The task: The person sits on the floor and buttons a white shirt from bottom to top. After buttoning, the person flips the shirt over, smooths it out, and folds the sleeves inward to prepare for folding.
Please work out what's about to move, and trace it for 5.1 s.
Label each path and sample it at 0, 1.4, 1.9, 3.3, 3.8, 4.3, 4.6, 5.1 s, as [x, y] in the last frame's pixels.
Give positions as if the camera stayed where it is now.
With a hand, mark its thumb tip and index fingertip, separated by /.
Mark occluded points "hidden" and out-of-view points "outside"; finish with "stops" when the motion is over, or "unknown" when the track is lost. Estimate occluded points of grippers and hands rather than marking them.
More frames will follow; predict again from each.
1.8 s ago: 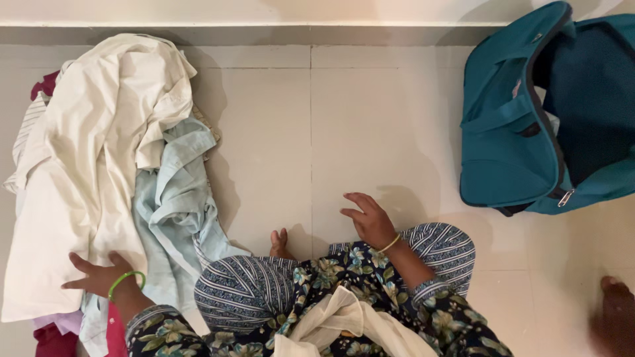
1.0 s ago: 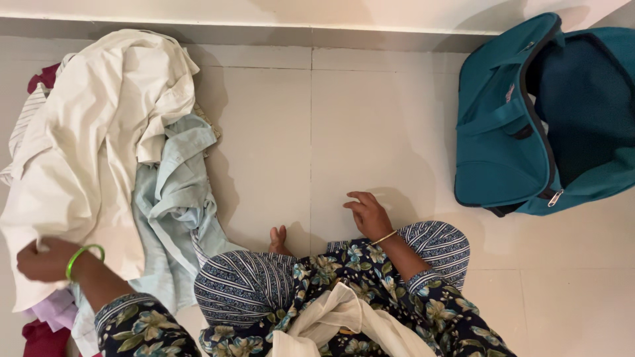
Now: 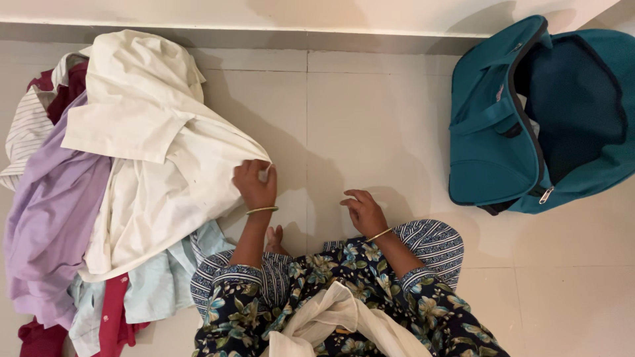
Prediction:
white short-sleeved shirt: [159, 154] [246, 164] [243, 164] [269, 164] [314, 155] [315, 152] [317, 144] [319, 144]
left hand: [273, 166]/[269, 167] [325, 192]/[324, 184] [167, 184]/[134, 177] [257, 165]/[255, 161] [286, 184]/[283, 177] [291, 202]/[282, 181] [295, 196]/[287, 166] [285, 187]/[279, 184]
right hand: [352, 208]/[343, 203] [381, 186]/[382, 174] [341, 202]/[331, 188] [306, 150]/[299, 145] [420, 104]/[435, 88] [345, 209]/[346, 183] [357, 192]/[350, 160] [345, 192]/[341, 175]

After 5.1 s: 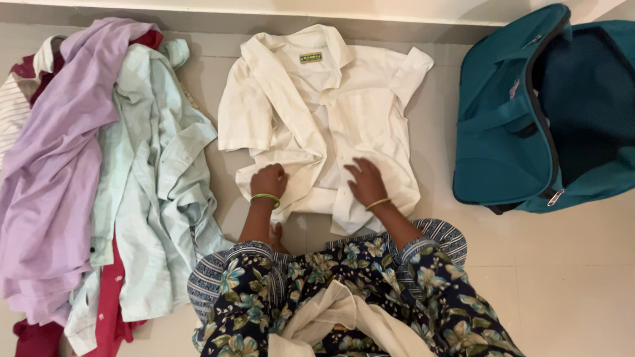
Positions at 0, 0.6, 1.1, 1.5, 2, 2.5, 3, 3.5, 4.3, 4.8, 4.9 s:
left hand: [286, 176]/[280, 173] [293, 195]/[287, 192] [334, 226]/[332, 217] [301, 193]/[300, 181] [283, 194]/[286, 189] [276, 224]/[283, 194] [275, 206]/[273, 188] [324, 223]/[323, 211] [334, 246]/[332, 229] [331, 250]/[331, 237] [334, 249]/[334, 242]
right hand: [349, 183]/[345, 165] [345, 201]/[356, 201] [361, 198]/[360, 191] [351, 204]/[348, 196] [314, 180]/[304, 169] [326, 146]/[318, 126] [353, 175]/[351, 164] [343, 209]/[347, 196] [355, 188]/[354, 187] [353, 198]/[351, 184] [353, 199]/[347, 184]

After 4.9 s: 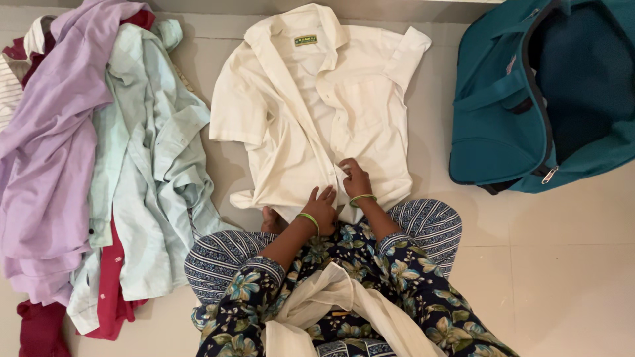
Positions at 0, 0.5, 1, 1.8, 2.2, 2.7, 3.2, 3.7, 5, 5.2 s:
left hand: [330, 228]/[331, 222] [336, 221]/[331, 218] [324, 179]/[328, 173] [324, 171]/[326, 169] [333, 177]/[331, 176] [318, 176]/[316, 173] [326, 175]/[323, 174] [326, 172]/[324, 173] [334, 173]/[326, 173] [331, 172]/[325, 172]
right hand: [349, 179]/[343, 165] [336, 182]/[340, 171] [340, 182]/[338, 173] [343, 173]/[344, 171] [344, 173]/[344, 173] [339, 173]/[338, 170] [335, 178]/[334, 175] stops

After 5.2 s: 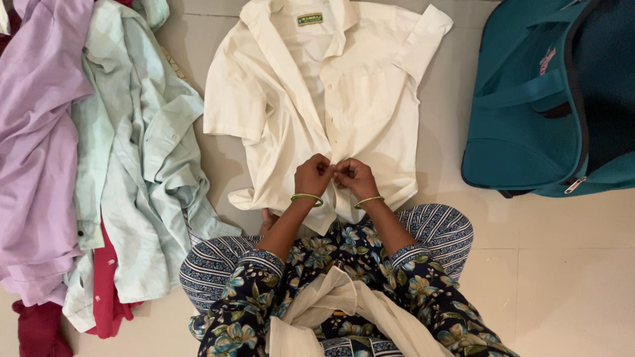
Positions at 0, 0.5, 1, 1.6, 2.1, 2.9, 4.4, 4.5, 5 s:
left hand: [334, 167]/[328, 166] [334, 166]/[328, 167] [334, 165]/[328, 167] [333, 167]/[325, 168] [333, 166]/[326, 168] [332, 170]/[328, 165] [335, 185]/[331, 160] [329, 184]/[331, 163] [324, 200]/[326, 189]
right hand: [336, 173]/[339, 172] [336, 173]/[339, 171] [335, 173]/[340, 171] [335, 171]/[338, 169] [337, 168]/[339, 167] [339, 170]/[339, 169] [347, 164]/[347, 151] [342, 172]/[337, 159] [335, 176]/[332, 169]

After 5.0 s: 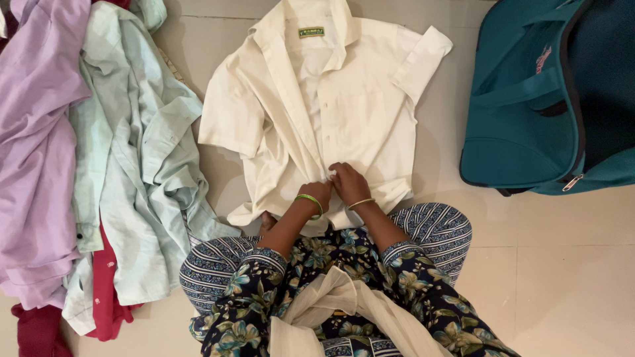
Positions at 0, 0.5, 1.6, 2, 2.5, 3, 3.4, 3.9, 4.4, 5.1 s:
left hand: [323, 200]/[326, 190] [323, 203]/[325, 190] [321, 177]/[322, 169] [325, 178]/[322, 173] [326, 171]/[325, 168] [328, 169]/[327, 166] stops
right hand: [334, 176]/[331, 169] [344, 171]/[337, 152] [335, 176]/[338, 171] [335, 176]/[339, 173] [338, 172]/[338, 170] stops

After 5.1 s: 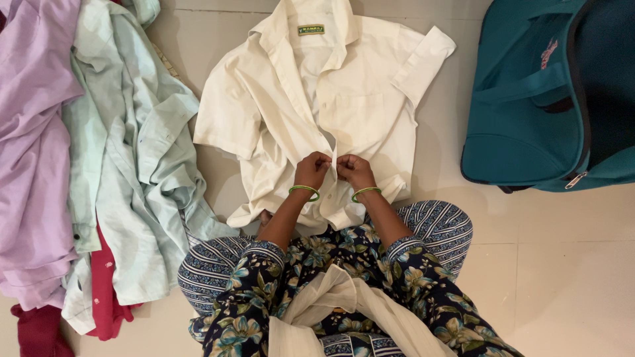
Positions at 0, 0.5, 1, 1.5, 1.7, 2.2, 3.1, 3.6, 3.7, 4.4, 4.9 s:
left hand: [328, 164]/[328, 161] [328, 157]/[323, 156] [328, 164]/[319, 159] [328, 163]/[318, 157] [327, 163]/[317, 157] [327, 162]/[315, 159] [323, 170]/[316, 155] [323, 179]/[311, 159] [323, 181]/[313, 160] [326, 194]/[319, 176] [320, 208]/[321, 191]
right hand: [337, 165]/[336, 164] [336, 166]/[335, 164] [332, 171]/[333, 165] [332, 171]/[333, 166] [331, 172]/[333, 167] [330, 172]/[334, 166] [331, 171]/[332, 167] [335, 173]/[327, 166] [336, 176]/[326, 164] [334, 184]/[323, 175] [335, 187]/[322, 178]

